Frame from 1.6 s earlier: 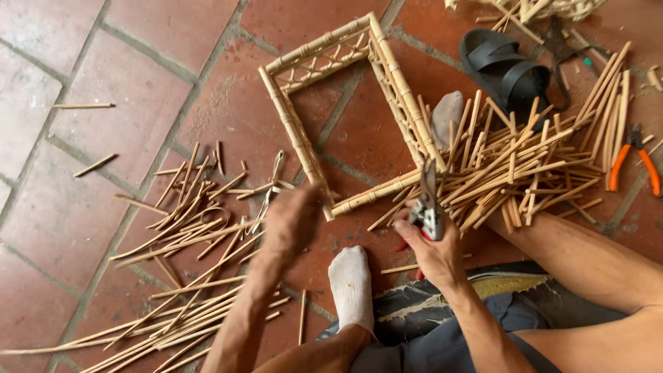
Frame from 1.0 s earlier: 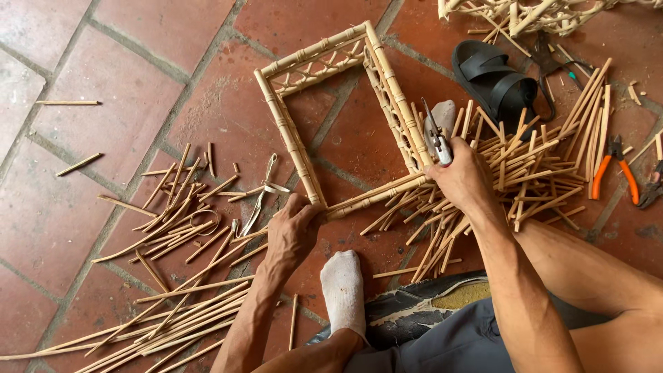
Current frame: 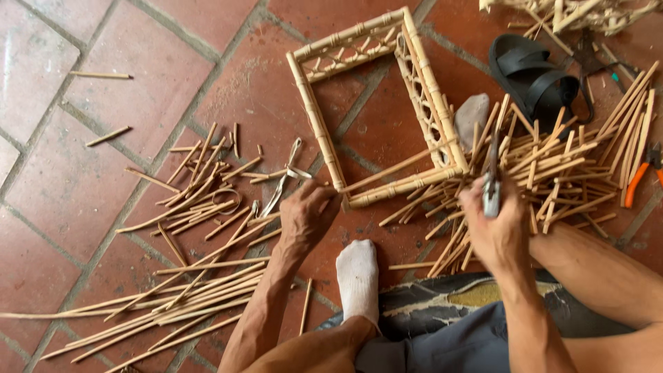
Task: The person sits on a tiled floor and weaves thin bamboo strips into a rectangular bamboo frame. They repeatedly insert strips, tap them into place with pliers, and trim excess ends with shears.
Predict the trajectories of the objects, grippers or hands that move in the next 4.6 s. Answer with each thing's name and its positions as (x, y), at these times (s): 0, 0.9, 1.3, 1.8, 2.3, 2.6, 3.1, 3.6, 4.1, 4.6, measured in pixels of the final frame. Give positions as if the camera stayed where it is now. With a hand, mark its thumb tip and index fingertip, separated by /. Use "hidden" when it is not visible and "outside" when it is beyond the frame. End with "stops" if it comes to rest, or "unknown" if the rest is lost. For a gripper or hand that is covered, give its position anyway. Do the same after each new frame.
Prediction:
red-handled pruning shears: (491, 192) (472, 237) (462, 228) (471, 229) (446, 237) (423, 243) (414, 241) (416, 194) (440, 191) (464, 163)
short bamboo stick: (387, 171) (312, 189) stops
bunch of long bamboo strips: (129, 303) (129, 303) (129, 303) (145, 305) (142, 320) (41, 352) outside (273, 241) (320, 230) (315, 209)
left hand: (342, 193)/(336, 193) (290, 197)/(291, 189) (202, 291)/(202, 288) (109, 301)/(109, 286) (70, 336)/(82, 313) outside/(18, 326) outside (186, 258)/(193, 231) (330, 230)/(334, 215) (338, 204)/(352, 194)
right hand: (473, 185)/(475, 186) (447, 239)/(452, 233) (439, 236)/(444, 232) (437, 225)/(445, 225) (424, 242)/(434, 234) (407, 253)/(413, 243) (400, 255)/(402, 241) (411, 212)/(396, 178) (414, 201)/(414, 175) (444, 173)/(451, 171)

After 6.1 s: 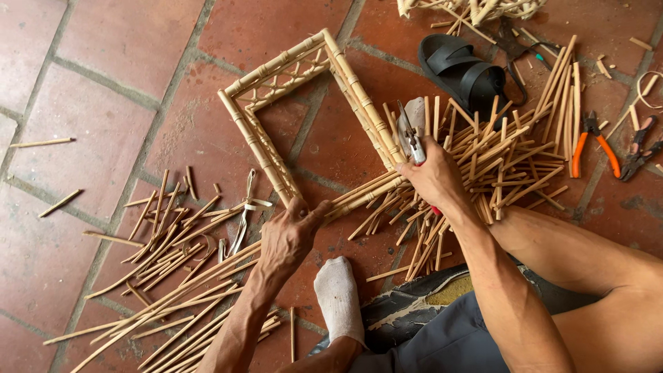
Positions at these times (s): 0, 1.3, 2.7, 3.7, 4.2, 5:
red-handled pruning shears: (414, 146) (422, 149) (400, 215) (417, 144) (415, 140) (415, 236)
bunch of long bamboo strips: (259, 249) (248, 254) (279, 268) (274, 241) (270, 238) (281, 222)
left hand: (318, 211)/(319, 201) (308, 222)/(303, 223) (370, 237)/(367, 226) (303, 229)/(303, 219) (307, 226)/(302, 217) (321, 205)/(316, 203)
right hand: (399, 164)/(410, 151) (414, 166)/(426, 155) (380, 228)/(381, 215) (402, 167)/(416, 152) (403, 165)/(410, 154) (395, 249)/(402, 226)

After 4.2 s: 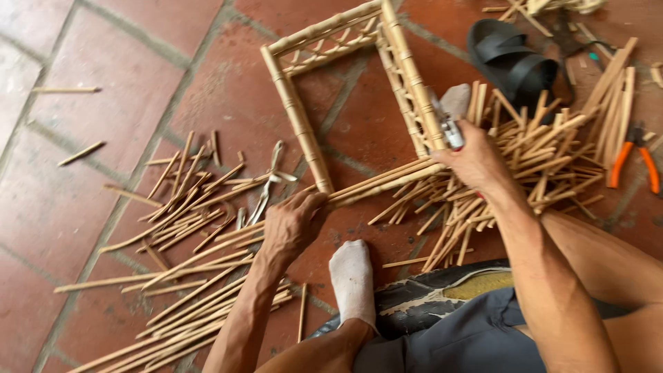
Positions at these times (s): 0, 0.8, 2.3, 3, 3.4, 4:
red-handled pruning shears: (450, 130) (438, 227) (461, 137) (461, 145) (445, 138) (451, 134)
bunch of long bamboo strips: (290, 212) (305, 198) (338, 197) (338, 194) stops
left hand: (329, 204)/(324, 195) (347, 185)/(342, 182) (332, 205)/(329, 196) stops
right hand: (433, 154)/(441, 144) (416, 237)/(425, 216) (437, 152)/(446, 146) (442, 165)/(452, 150) (432, 156)/(443, 146) (434, 154)/(447, 143)

